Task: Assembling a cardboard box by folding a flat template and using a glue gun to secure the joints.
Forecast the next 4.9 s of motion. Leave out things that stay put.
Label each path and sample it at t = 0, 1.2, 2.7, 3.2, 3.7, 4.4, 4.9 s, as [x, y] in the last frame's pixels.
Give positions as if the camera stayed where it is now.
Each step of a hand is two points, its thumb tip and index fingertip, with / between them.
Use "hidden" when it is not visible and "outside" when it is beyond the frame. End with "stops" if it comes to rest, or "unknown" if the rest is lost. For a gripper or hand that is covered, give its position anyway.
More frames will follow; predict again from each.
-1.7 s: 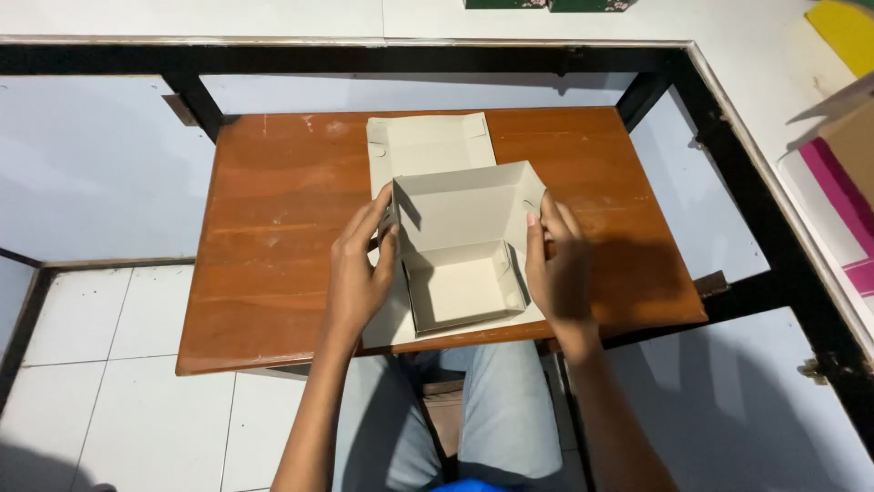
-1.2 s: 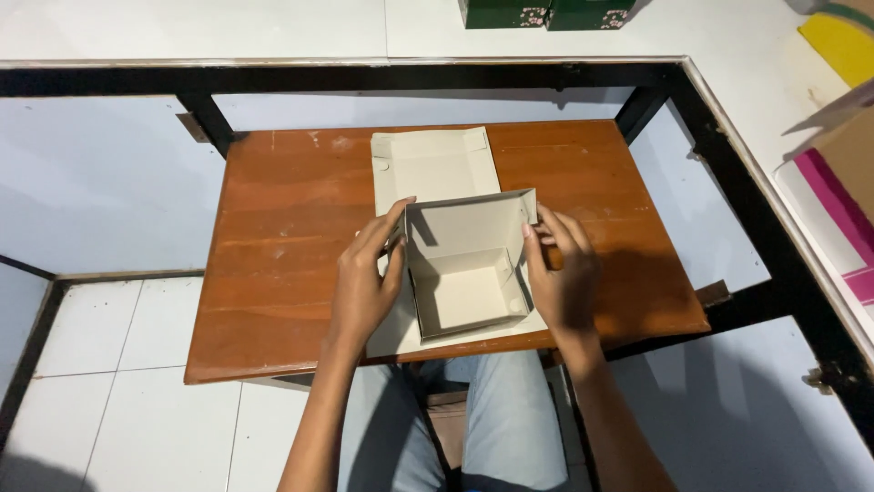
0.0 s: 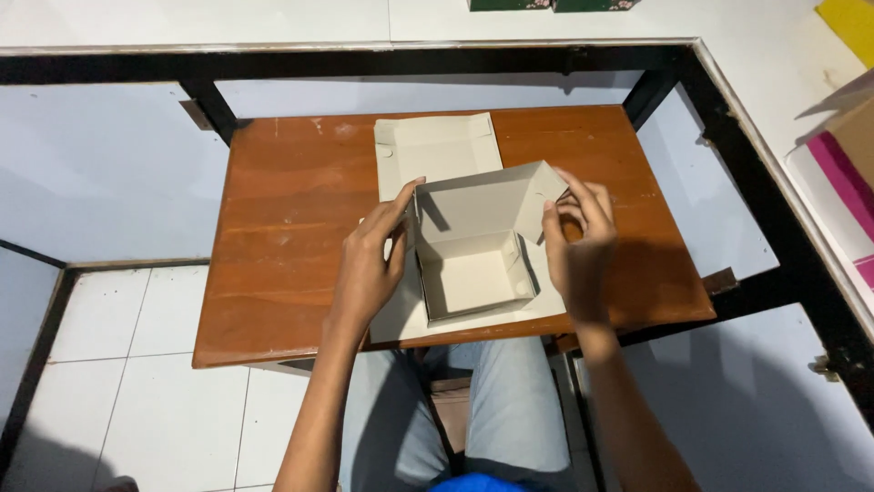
green printed cardboard box: [478, 243] [478, 248] [450, 246] stops
left hand: [401, 231]/[415, 182] [401, 240]/[428, 195] [466, 262]/[469, 247] [471, 245]/[474, 231] [481, 251]/[469, 233] stops
right hand: [548, 206]/[558, 170] [529, 203]/[537, 172] [476, 253]/[499, 230] [504, 246]/[503, 235] stops

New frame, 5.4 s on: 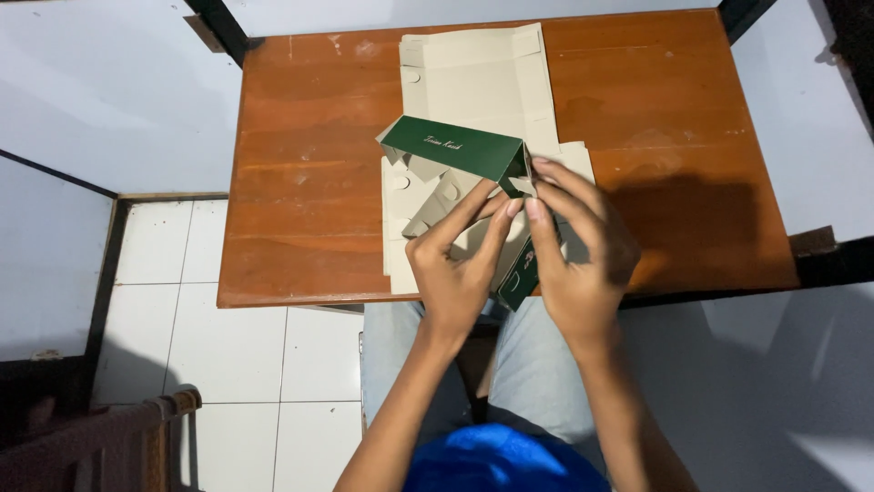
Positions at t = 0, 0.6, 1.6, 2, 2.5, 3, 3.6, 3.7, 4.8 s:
green printed cardboard box: [471, 198] [464, 193] [476, 202] [505, 177] [490, 199] [480, 228] [494, 229] [510, 202] [505, 216]
left hand: [511, 205]/[497, 176] [492, 215]/[494, 182] [558, 260]/[534, 193] [531, 193]/[530, 116] [496, 146]/[506, 99] [469, 159]/[480, 126] [457, 153]/[459, 101] [421, 171]/[427, 122] [463, 236]/[457, 223]
right hand: [532, 198]/[529, 184] [514, 223]/[526, 183] [542, 211]/[562, 181] [574, 158]/[586, 133] [519, 147]/[520, 118] [500, 148]/[495, 141] [522, 148]/[520, 149] [577, 136]/[573, 136] [510, 233]/[521, 219]

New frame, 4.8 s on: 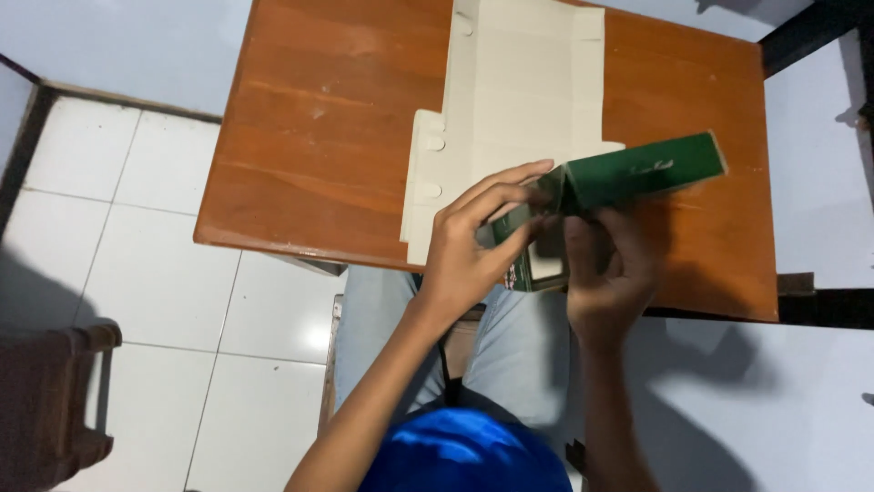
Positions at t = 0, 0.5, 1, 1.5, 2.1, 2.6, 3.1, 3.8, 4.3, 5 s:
green printed cardboard box: [587, 205] [577, 201] [572, 200] [576, 195] [580, 190] [599, 166] [598, 187] [589, 179] [577, 163] [579, 176]
left hand: [545, 218]/[548, 202] [538, 202]/[539, 192] [539, 203]/[536, 198] [533, 202]/[532, 198] [539, 197]/[527, 177] [547, 164]/[544, 163] [533, 188]/[488, 179] [520, 188]/[495, 187] [513, 173]/[503, 179] [513, 217]/[486, 219]
right hand: [575, 223]/[589, 211] [569, 210]/[572, 203] [559, 206]/[569, 196] [536, 255]/[562, 198] [561, 201]/[553, 195] [557, 153]/[550, 181] [721, 260]/[674, 251] [614, 196]/[625, 231] [608, 183]/[628, 219] [604, 232]/[636, 266]

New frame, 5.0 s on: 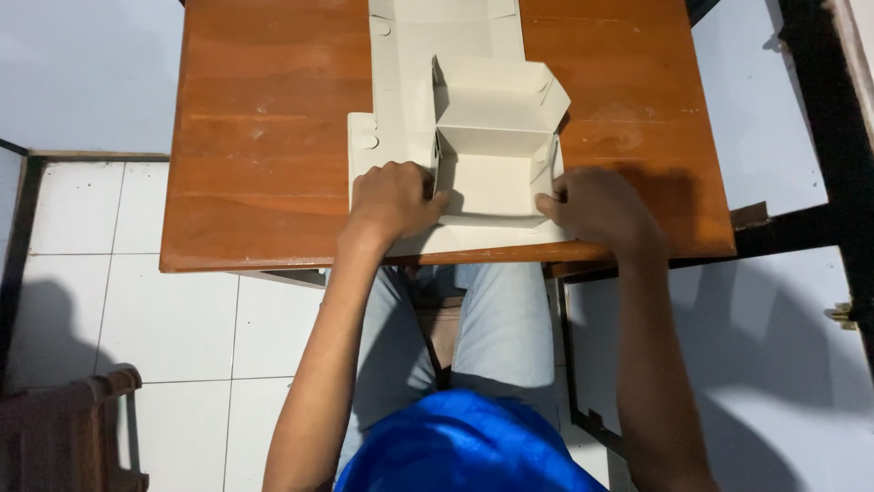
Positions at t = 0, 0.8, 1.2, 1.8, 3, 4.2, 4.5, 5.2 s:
green printed cardboard box: [496, 148] [500, 128] [500, 170] [494, 179] [493, 166] [484, 168] stops
left hand: [439, 197]/[418, 204] [428, 83]/[420, 13] [415, 165]/[432, 106] [421, 194]/[426, 130] [411, 165]/[442, 111] [445, 170]/[412, 118] [453, 173]/[421, 123] [456, 219]/[418, 165]
right hand: [534, 196]/[570, 223] [566, 92]/outside [563, 165]/[564, 116] [578, 176]/[571, 138] [550, 159]/[542, 120] [521, 175]/[546, 130] [523, 179]/[549, 133] [527, 190]/[544, 153]

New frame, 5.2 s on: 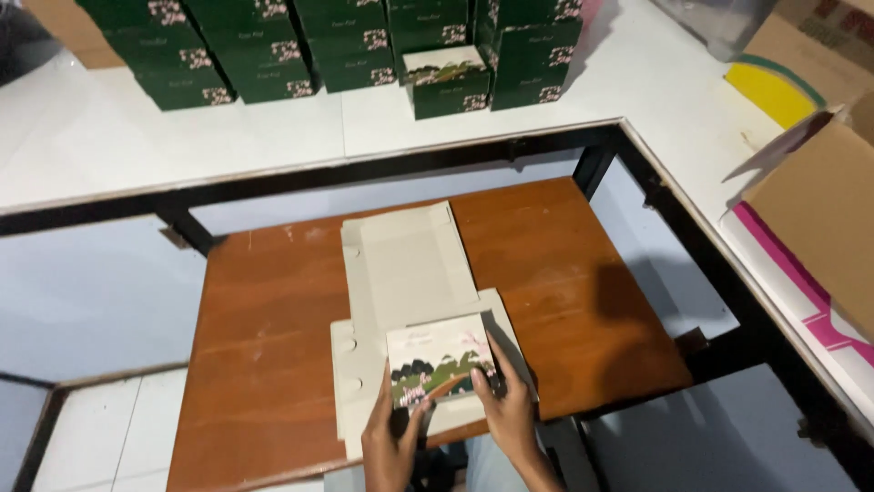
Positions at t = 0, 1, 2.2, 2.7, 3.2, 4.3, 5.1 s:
green printed cardboard box: [440, 361] [435, 30] hidden hidden hidden hidden hidden
flat cardboard box template: [417, 303] [417, 303] [417, 303] [415, 319] [420, 315] [424, 320] [424, 322]
left hand: [425, 404]/[387, 363] [422, 43]/[382, 27] [433, 394]/[425, 352] [407, 452]/[403, 412] [397, 384]/[390, 380] [412, 372]/[393, 329] [407, 370]/[390, 330]
right hand: [478, 369]/[487, 332] [514, 322]/[513, 293] [523, 328]/[522, 312] [467, 430]/[457, 394] [473, 371]/[476, 363] [435, 435]/[424, 388] [492, 417]/[480, 382]

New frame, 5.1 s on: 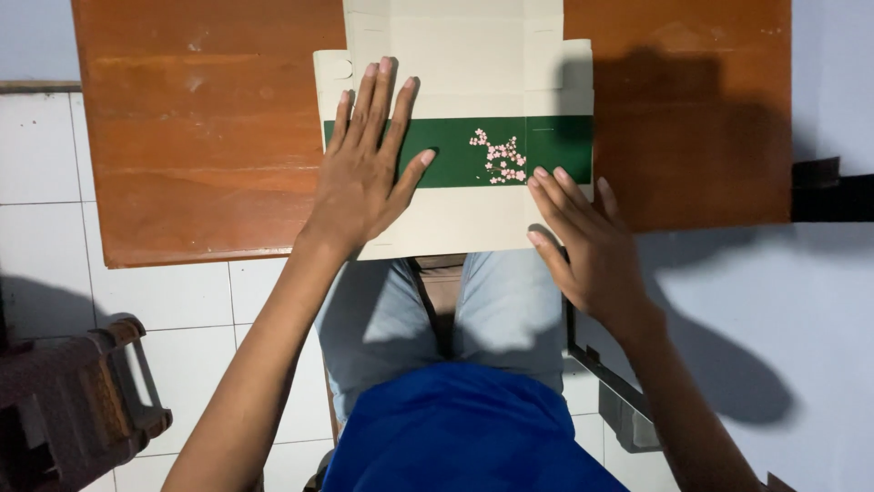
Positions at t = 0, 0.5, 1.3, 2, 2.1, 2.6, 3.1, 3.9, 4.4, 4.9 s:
flat cardboard box template: [456, 79] [462, 99] [473, 121] [464, 86] [465, 86] [474, 99] [478, 93] [458, 77] [455, 80] [452, 93]
left hand: [430, 151]/[412, 81] [431, 178]/[423, 130] [481, 237]/[489, 194] [486, 203]/[498, 155] [485, 205]/[499, 156] [482, 219]/[499, 172] [486, 216]/[502, 170] [483, 217]/[476, 153] stops
right hand: [535, 231]/[532, 185] [578, 251]/[577, 208] [469, 282]/[488, 232] [494, 247]/[525, 187] [494, 249]/[525, 189] [531, 237]/[558, 191] [551, 182]/[608, 124] [490, 133]/[513, 80] [484, 178]/[517, 109] [485, 234]/[520, 156]

